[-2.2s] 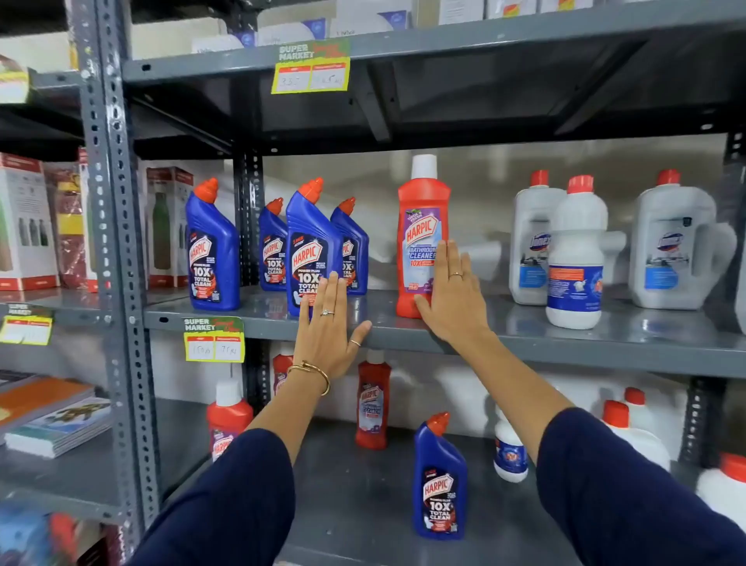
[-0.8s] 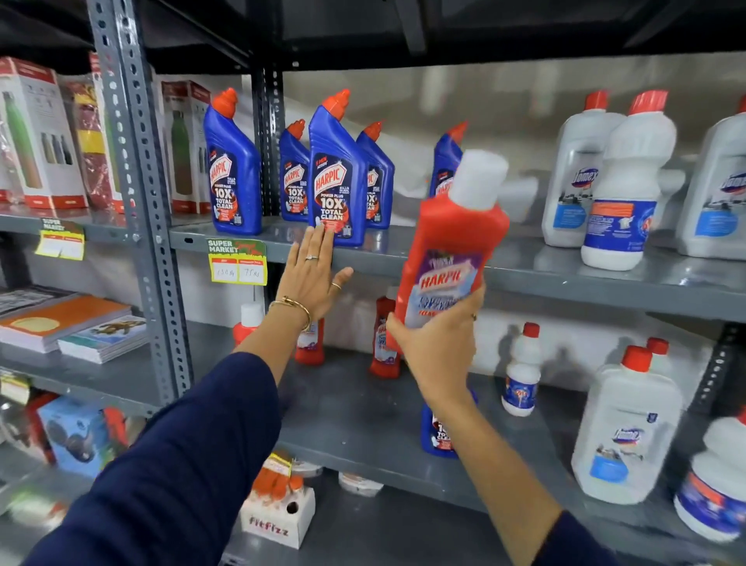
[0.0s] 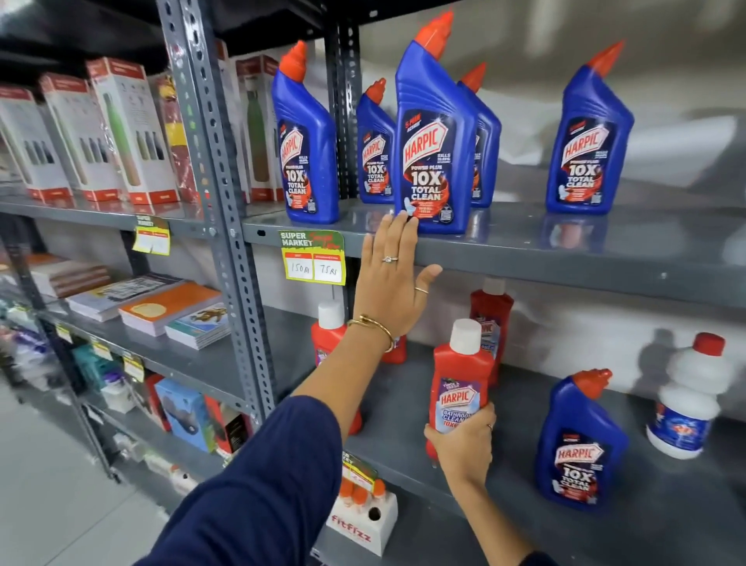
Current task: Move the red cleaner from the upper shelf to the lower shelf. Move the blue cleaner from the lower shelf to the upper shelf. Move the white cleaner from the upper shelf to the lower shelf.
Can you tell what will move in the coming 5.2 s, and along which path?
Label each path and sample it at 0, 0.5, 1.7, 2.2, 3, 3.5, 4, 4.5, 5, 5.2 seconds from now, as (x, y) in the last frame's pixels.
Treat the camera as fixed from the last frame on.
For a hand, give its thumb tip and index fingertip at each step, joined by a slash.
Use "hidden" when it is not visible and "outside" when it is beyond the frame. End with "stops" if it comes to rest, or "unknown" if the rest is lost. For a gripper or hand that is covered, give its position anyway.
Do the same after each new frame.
red Harpic cleaner bottle: (458, 391) (460, 379) (476, 396) stops
blue Harpic cleaner bottle: (579, 443) (579, 443) (577, 421) (589, 444) outside (625, 129) stops
left hand: (434, 262)/(411, 218) (436, 261)/(411, 219) (538, 252)/(519, 217) (541, 253)/(520, 223) (530, 260)/(523, 223) (532, 261)/(522, 221) (534, 263)/(524, 220) (664, 260)/(612, 226) outside/(726, 236) outside/(722, 245)
right hand: (421, 431)/(480, 405) (421, 423)/(480, 400) (526, 441)/(613, 424) (547, 469)/(626, 442) (720, 99)/outside (570, 143)/(707, 65) (554, 157)/(698, 69) outside outside outside

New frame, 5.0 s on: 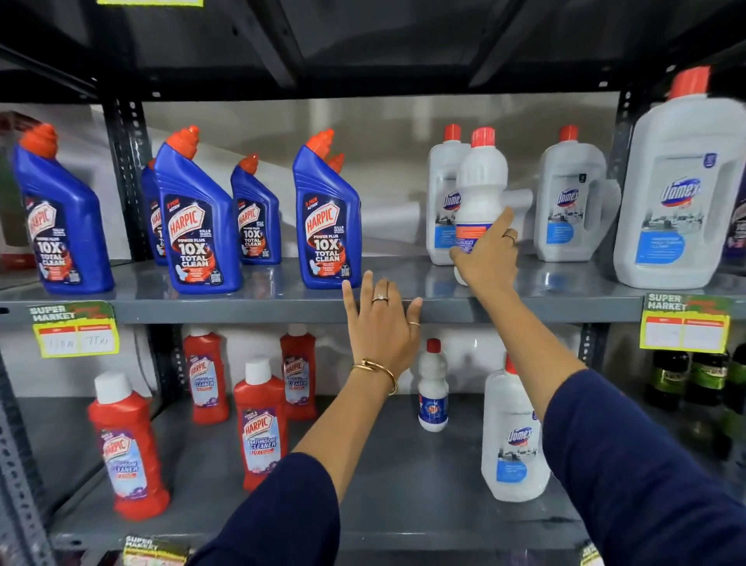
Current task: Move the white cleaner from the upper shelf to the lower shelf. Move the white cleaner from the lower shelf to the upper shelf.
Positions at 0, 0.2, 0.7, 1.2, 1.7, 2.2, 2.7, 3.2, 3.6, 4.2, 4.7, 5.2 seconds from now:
round white bottle with red cap: (480, 204) (480, 204) (521, 224) (457, 408) (439, 440) stops
large white Domex cleaner bottle: (514, 432) (514, 432) (514, 432) (514, 432) (514, 432) (514, 432) (514, 432) (527, 422) (537, 432) (641, 327) (545, 171) (488, 190)
left hand: (415, 296)/(387, 280) (415, 296)/(387, 285) (409, 301)/(388, 292) (405, 302)/(390, 288) (403, 302)/(390, 289) (405, 301)/(391, 288) (426, 298)/(413, 286) (455, 302)/(437, 290) (455, 304)/(435, 290) (443, 309)/(427, 277) (419, 321)/(407, 290) (426, 301)/(410, 299)
right hand: (456, 251)/(507, 212) (457, 252)/(510, 211) (467, 281)/(533, 246) (426, 441)/(465, 413) (416, 475)/(450, 449) (413, 468)/(459, 437) (493, 443)/(525, 428) (480, 435)/(541, 416) (486, 445)/(538, 425) (543, 351)/(636, 319) (487, 189)/(575, 161) (444, 206)/(522, 173)

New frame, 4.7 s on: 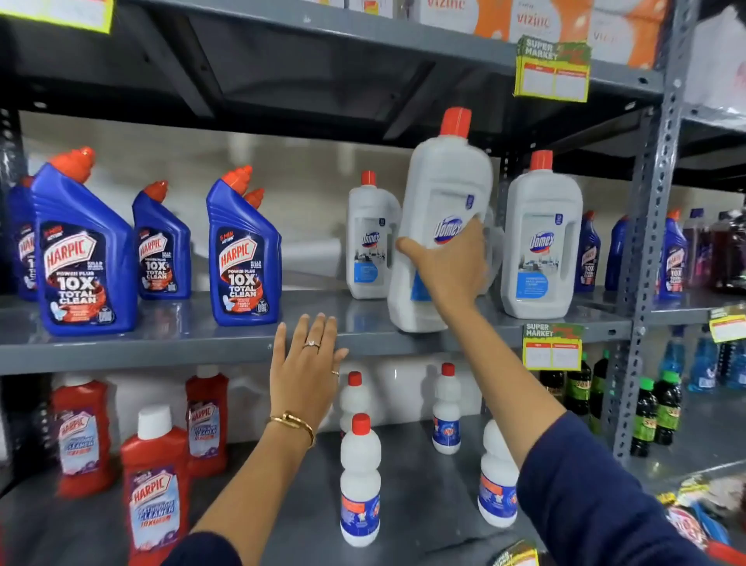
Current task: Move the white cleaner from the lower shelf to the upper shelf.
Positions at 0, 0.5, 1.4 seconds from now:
large white Domex cleaner bottle: (441, 224) (398, 235) (400, 235)
left hand: (338, 357)/(326, 327) (343, 338)/(329, 336) (339, 341)/(332, 315)
right hand: (396, 236)/(465, 216) (360, 247)/(427, 221) (384, 292)/(418, 247)

